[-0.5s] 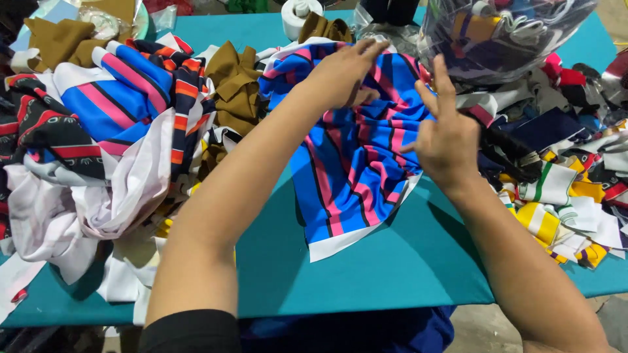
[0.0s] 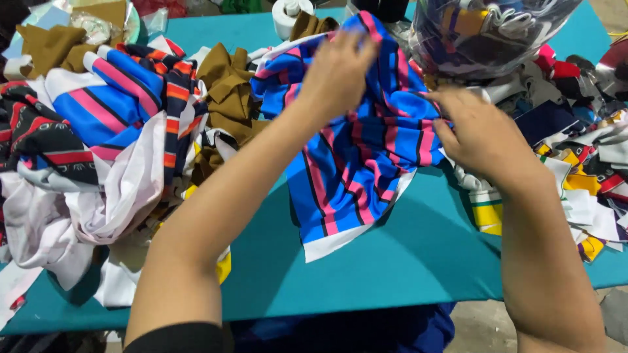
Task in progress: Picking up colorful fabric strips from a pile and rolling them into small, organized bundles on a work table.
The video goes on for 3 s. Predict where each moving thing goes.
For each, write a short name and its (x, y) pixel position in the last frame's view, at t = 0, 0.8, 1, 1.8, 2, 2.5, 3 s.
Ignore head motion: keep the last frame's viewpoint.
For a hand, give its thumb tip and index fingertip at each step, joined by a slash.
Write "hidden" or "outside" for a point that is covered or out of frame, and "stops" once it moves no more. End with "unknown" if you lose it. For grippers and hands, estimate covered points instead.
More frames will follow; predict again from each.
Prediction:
large black scissors: (463, 138) (463, 138) (463, 138) (468, 103) (461, 102) (379, 105) (343, 115)
left hand: (350, 72)/(372, 46) (367, 121)/(372, 107) (367, 122)/(372, 107) (365, 122)/(371, 107) (365, 120)/(370, 107) (400, 142)/(395, 122) (372, 90)/(380, 110)
right hand: (436, 126)/(431, 94) (473, 120)/(477, 143) (461, 101)/(481, 120) (460, 119)/(486, 94) (461, 119)/(481, 85) (404, 120)/(406, 95) (391, 129)/(398, 117)

